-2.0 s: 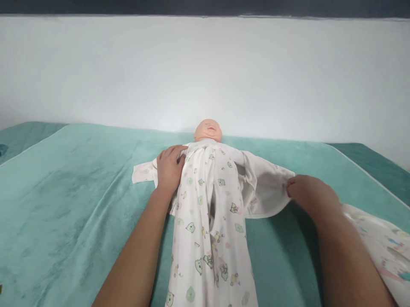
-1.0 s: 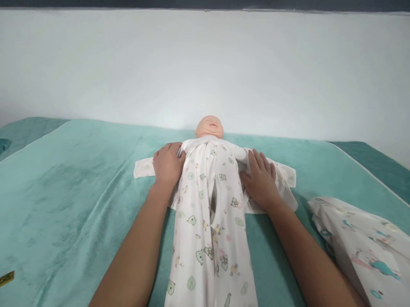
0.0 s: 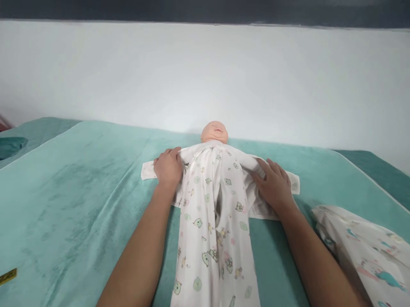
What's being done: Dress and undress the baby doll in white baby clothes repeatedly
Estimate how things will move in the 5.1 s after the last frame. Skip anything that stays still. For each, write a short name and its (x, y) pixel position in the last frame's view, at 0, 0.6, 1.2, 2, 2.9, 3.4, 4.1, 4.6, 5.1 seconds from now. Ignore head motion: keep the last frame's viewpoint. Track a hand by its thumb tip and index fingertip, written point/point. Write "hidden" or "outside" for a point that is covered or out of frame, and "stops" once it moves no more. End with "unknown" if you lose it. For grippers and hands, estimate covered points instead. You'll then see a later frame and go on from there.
baby doll: (215, 153) (215, 152) (238, 152) (219, 155) (211, 156) (196, 154) (208, 157) stops
white baby shirt with pale print: (256, 194) (265, 173) (194, 183) (256, 194) (258, 196) (251, 189) (255, 201) stops
left hand: (176, 155)/(180, 149) (175, 154)/(178, 159) (171, 156)/(177, 158) (172, 162)/(176, 153) (248, 167)/(248, 163) (229, 148)/(234, 142) (208, 156)/(200, 148) (206, 160)/(199, 163) (199, 159)/(192, 168)
right hand: (255, 173)/(258, 161) (185, 160)/(185, 163) (204, 147)/(205, 144) (257, 170)/(250, 159) (262, 165)/(259, 156) (275, 167)/(273, 156) (228, 167)/(227, 161) (224, 171)/(231, 168) (227, 169)/(240, 177)

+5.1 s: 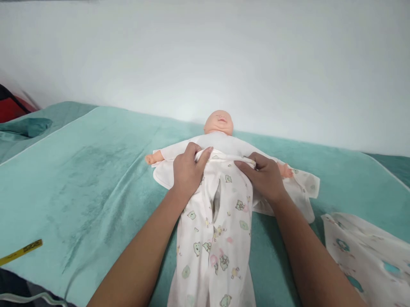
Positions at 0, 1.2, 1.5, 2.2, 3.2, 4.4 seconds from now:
white baby pants with green print: (215, 226) (211, 265) (212, 263) (210, 288) outside hidden
left hand: (209, 150)/(200, 159) (191, 220)/(185, 207) (186, 213)/(182, 213) (177, 272)/(177, 253) outside unknown
right hand: (237, 164)/(251, 173) (233, 231)/(242, 227) (243, 215)/(250, 224) (243, 283)/(243, 253) unknown

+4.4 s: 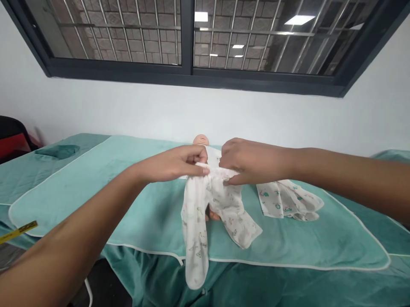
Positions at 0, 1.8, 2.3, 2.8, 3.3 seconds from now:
baby doll: (206, 153) (201, 160) (202, 157) (161, 145) (153, 147)
white baby pants with green print: (213, 194) (182, 202) stops
left hand: (211, 172)/(202, 171) (182, 180)/(182, 176) (198, 157)/(199, 159) (153, 143)/(160, 148) (140, 151)/(138, 149)
right hand: (223, 186)/(239, 178) (197, 148)/(201, 144) (202, 142)/(206, 142) (166, 132)/(168, 132) (169, 140)/(172, 140)

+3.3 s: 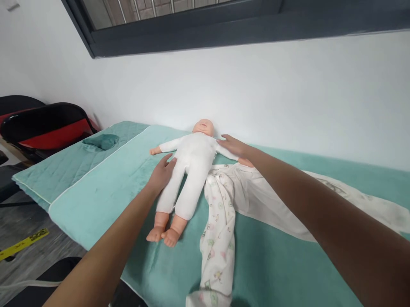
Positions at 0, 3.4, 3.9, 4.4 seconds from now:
baby doll: (195, 155) (232, 194) stops
white baby shirt with teal print: (359, 200) (359, 200) (359, 200) outside
right hand: (218, 141)/(220, 140) outside/(348, 302) outside outside

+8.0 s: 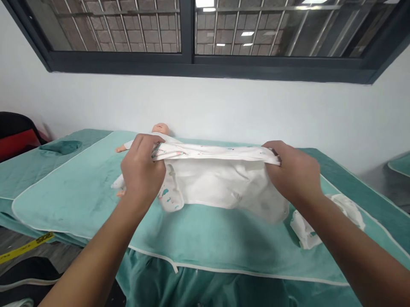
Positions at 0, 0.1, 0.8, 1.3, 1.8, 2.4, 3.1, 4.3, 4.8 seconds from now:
white baby shirt with teal print: (218, 177) (219, 183) (223, 189) (215, 179) (211, 180) (212, 169) (212, 167) (216, 168) (216, 168)
left hand: (154, 158)/(165, 145) (158, 157)/(169, 143) (169, 162)/(170, 154) (184, 154)/(182, 149) (200, 165)/(197, 158) (203, 156)/(200, 151) (206, 169)/(202, 162) (202, 172)/(204, 169) (202, 172)/(204, 169)
right hand: (269, 162)/(259, 151) (268, 167)/(253, 153) (283, 175)/(264, 165) (249, 159)/(244, 154) (219, 166)/(221, 159) (220, 158)/(222, 154) (217, 175)/(219, 167) (266, 159)/(267, 151) (238, 160)/(239, 158)

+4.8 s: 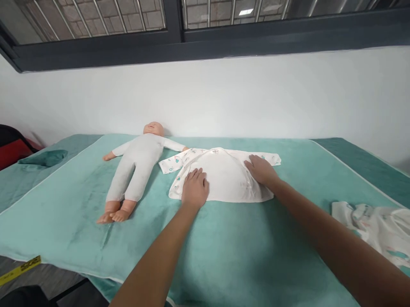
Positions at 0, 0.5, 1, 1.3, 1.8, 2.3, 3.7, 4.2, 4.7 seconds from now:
baby doll: (143, 151) (143, 151) (143, 151) (143, 151) (143, 151) (143, 151) (144, 152) (175, 139) (229, 163)
white baby shirt with teal print: (221, 175) (210, 177) (208, 177) (207, 177) (203, 179) (199, 178) (183, 176) stops
left hand: (204, 181)/(206, 177) (203, 181)/(205, 175) (201, 180)/(202, 175) (202, 182)/(203, 177) (180, 182)/(182, 176) (176, 184)/(176, 180) (126, 154)/(135, 157) (157, 143)/(163, 140) unknown

